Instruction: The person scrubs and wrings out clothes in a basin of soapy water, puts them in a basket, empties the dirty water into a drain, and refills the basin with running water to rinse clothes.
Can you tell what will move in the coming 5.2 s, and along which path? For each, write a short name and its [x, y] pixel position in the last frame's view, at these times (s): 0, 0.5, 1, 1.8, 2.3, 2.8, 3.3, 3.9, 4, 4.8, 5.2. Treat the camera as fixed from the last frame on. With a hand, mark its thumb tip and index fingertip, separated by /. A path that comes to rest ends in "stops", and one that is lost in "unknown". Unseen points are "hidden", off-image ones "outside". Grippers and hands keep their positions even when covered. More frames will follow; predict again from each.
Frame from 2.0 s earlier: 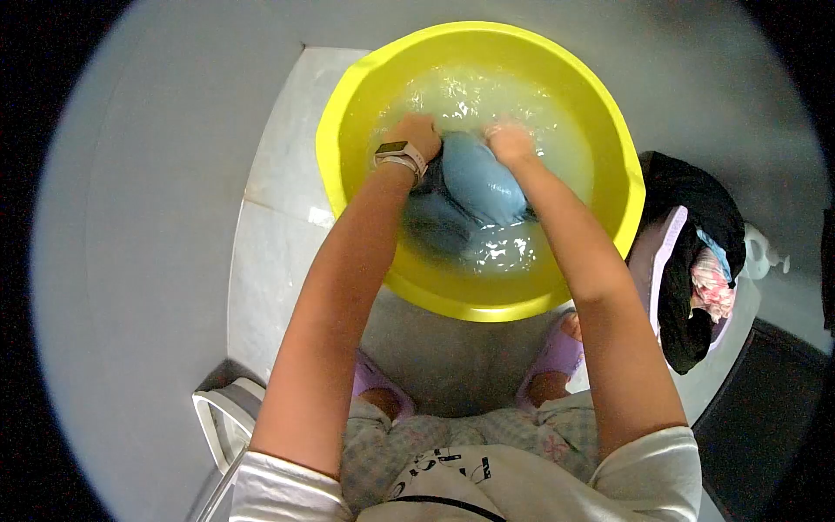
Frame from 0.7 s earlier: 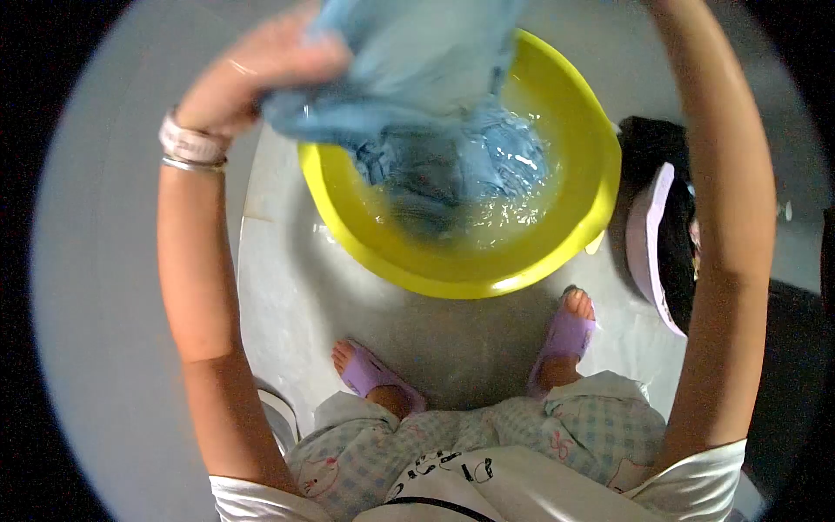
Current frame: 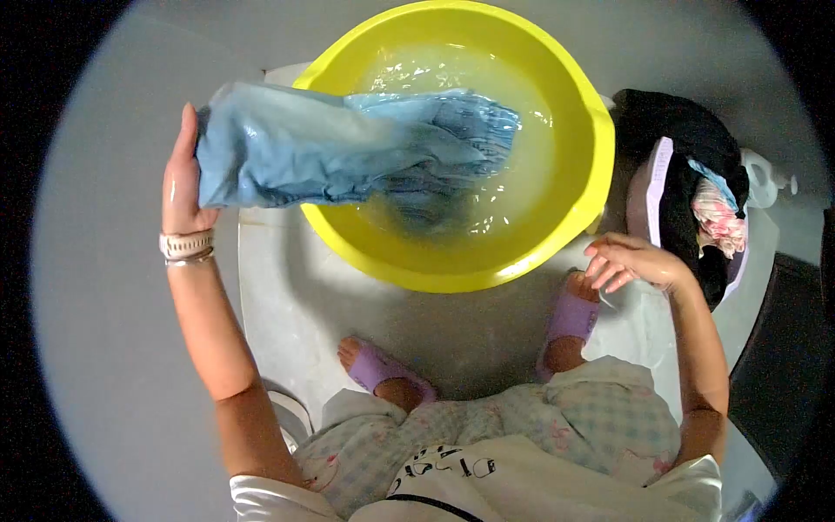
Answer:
light blue denim pants: [372, 150] [352, 160] [258, 207] [218, 251] [210, 260] [215, 247] [213, 241] [235, 219] [197, 261] [287, 206] [277, 218]
left hand: [181, 118]/[218, 121] [153, 147]/[191, 117] [138, 257]/[163, 217] [99, 340]/[86, 304] [119, 342]/[80, 327] [103, 342]/[79, 327] [99, 331]/[72, 331] [79, 349]/[69, 333] [94, 350]/[65, 337] [49, 330]/[53, 263] [63, 343]/[59, 293]
right hand: [599, 239]/[594, 243] [588, 215]/[601, 201] [330, 102]/[340, 113] [269, 147]/[281, 148] [258, 162]/[270, 164] [258, 150]/[268, 147] [267, 164]/[279, 167] [114, 245]/[124, 229] [194, 186]/[204, 181] [599, 202]/[599, 205] [485, 157]/[477, 159]

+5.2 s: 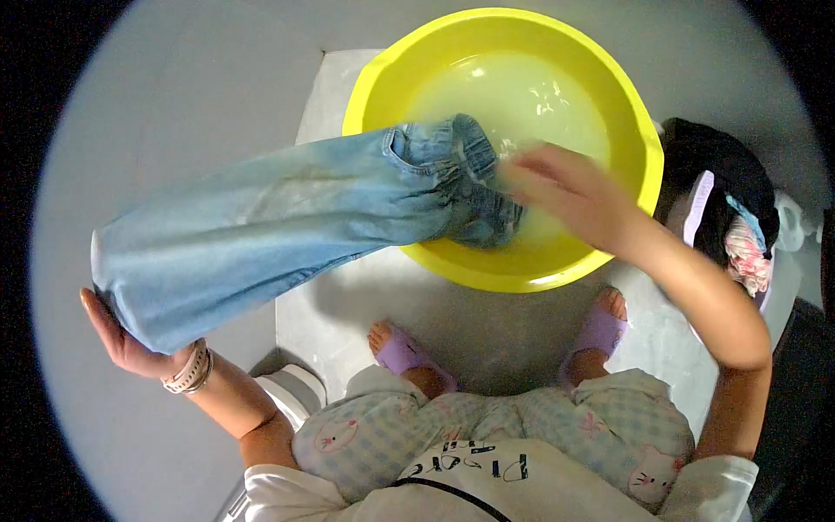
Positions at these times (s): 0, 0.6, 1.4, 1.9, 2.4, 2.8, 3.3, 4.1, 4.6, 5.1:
light blue denim pants: [320, 211] [412, 124] [484, 147] [495, 191] [484, 130] [515, 136] [502, 187] [473, 139] [507, 139] [499, 179]
left hand: [95, 301]/[97, 255] [155, 112]/[151, 88] [428, 65]/[454, 67] [455, 92]/[467, 93] [305, 57]/[336, 55] [449, 116]/[441, 99] [455, 82]/[478, 85] [363, 38]/[355, 38] [446, 103]/[448, 89] [448, 96]/[464, 96]
right hand: [521, 177]/[513, 177] [559, 126]/[550, 111] [461, 78]/[456, 69] [443, 94]/[453, 99] [548, 105]/[556, 98] [547, 56]/[535, 53] [441, 100]/[458, 97] [478, 105]/[479, 65] [503, 77]/[498, 62] [437, 91]/[449, 89]

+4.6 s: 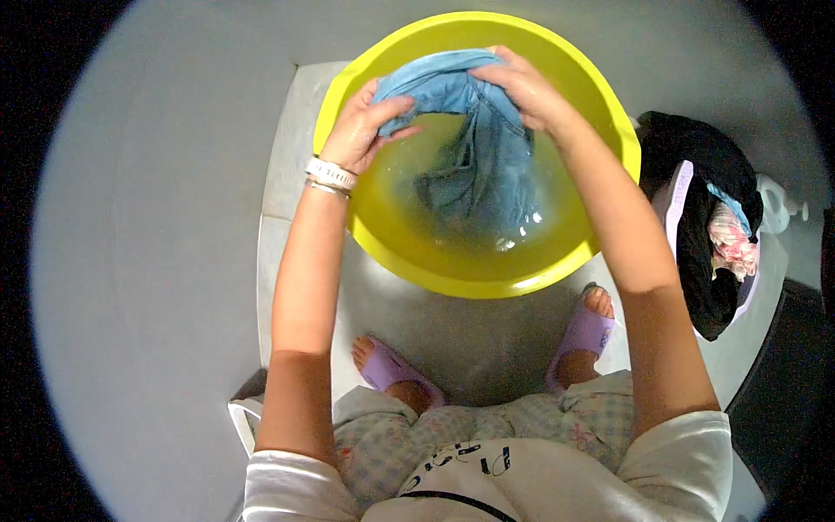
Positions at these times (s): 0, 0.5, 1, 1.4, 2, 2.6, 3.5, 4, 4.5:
light blue denim pants: [476, 137] [469, 180] [456, 164] [437, 151] [455, 189] [464, 156] [446, 183] [469, 167] [469, 192]
left hand: [410, 102]/[413, 88] [413, 96]/[430, 95] [351, 64]/[361, 61] [300, 72]/[333, 64] [416, 88]/[435, 85] [421, 131]/[423, 96] [404, 80]/[432, 89] [451, 115]/[439, 107] [441, 134]/[438, 117]
right hand: [470, 72]/[465, 57] [401, 90]/[414, 88] [408, 88]/[416, 83] [493, 121]/[483, 94] [405, 106]/[413, 100] [469, 120]/[477, 80] [401, 95]/[417, 92] [479, 86]/[492, 85] [466, 134]/[459, 113]

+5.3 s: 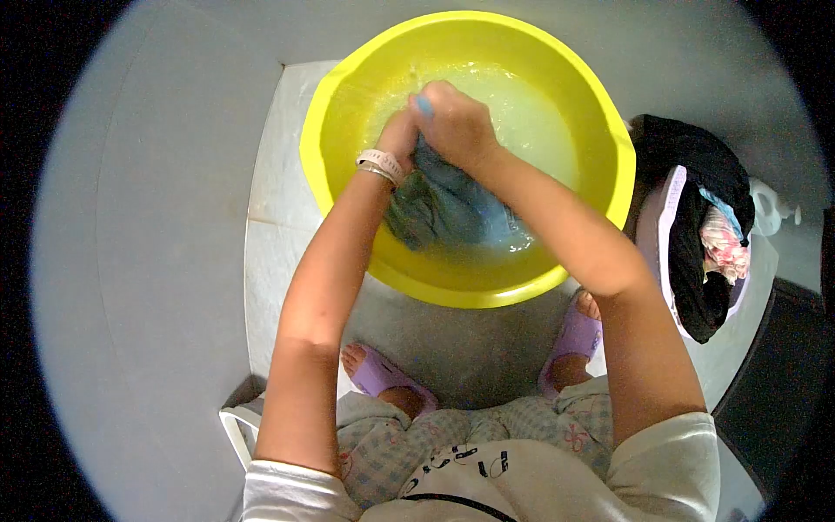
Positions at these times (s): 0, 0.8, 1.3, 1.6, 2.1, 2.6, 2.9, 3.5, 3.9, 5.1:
light blue denim pants: [446, 196] [453, 190] [440, 182] [453, 154] [465, 161] [460, 167] [458, 172] [452, 150] [450, 158] [479, 125]
left hand: [423, 98]/[436, 104] [433, 121]/[437, 118] [410, 90]/[433, 97] [394, 82]/[399, 87] [418, 134]/[413, 133] [425, 139]/[422, 133] [428, 128]/[423, 114] [421, 149]/[413, 114] [408, 106]/[444, 118] [441, 160]/[442, 130]
right hand: [414, 104]/[431, 100] [451, 141]/[448, 112] [418, 118]/[422, 82] [568, 131]/[578, 106] [604, 234]/[611, 215] unknown

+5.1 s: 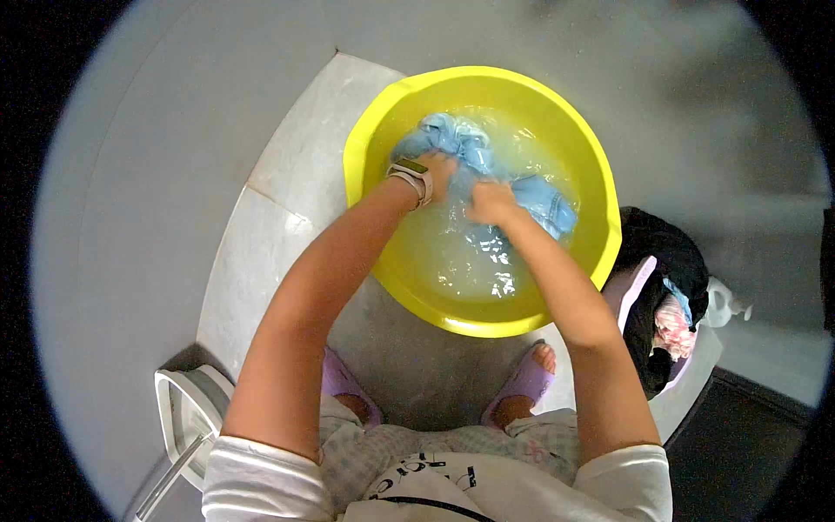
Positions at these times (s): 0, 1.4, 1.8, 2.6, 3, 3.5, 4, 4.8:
light blue denim pants: [485, 172] [479, 201] [471, 186] [484, 164] [486, 171] [494, 170] [494, 169] [542, 137]
left hand: [441, 191]/[450, 166] [461, 161]/[446, 144] [453, 106]/[478, 119] [459, 185]/[456, 147] [469, 162]/[454, 154] [482, 133]/[485, 151] [459, 162]/[469, 148] [414, 96]/[418, 54]
right hand: [462, 209]/[476, 177] [479, 194]/[475, 157] [464, 147]/[467, 121] [490, 233]/[488, 174] [476, 184]/[486, 165] [494, 142]/[506, 135] [518, 186]/[528, 172] [717, 124]/[702, 104]

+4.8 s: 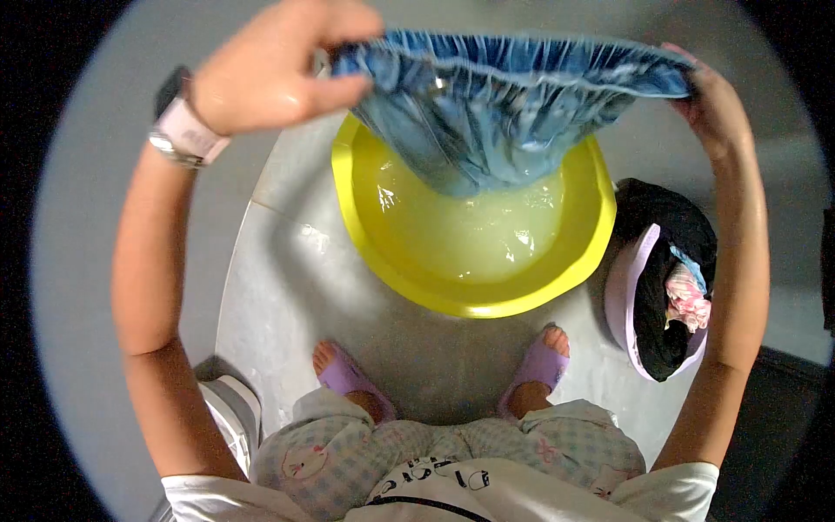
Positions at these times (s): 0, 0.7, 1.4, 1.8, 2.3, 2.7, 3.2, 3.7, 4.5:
light blue denim pants: [489, 102] [464, 164] [510, 116] [589, 135] [489, 141] [508, 110] [516, 146] [505, 124] [500, 107]
left hand: [351, 84]/[351, 50] [425, 170]/[422, 165] [457, 105]/[472, 137] [470, 125]/[507, 116] [465, 113]/[492, 108] [459, 103]/[521, 80] [524, 176]/[518, 158] [512, 196]/[480, 165] [454, 117]/[487, 112]
right hand: [681, 63]/[663, 48] [478, 189]/[473, 147] [517, 77]/[508, 73] [677, 107]/[653, 88] [543, 109]/[527, 117] [534, 97]/[487, 74] [518, 103]/[510, 100] [493, 104]/[495, 100] [593, 95]/[532, 68]

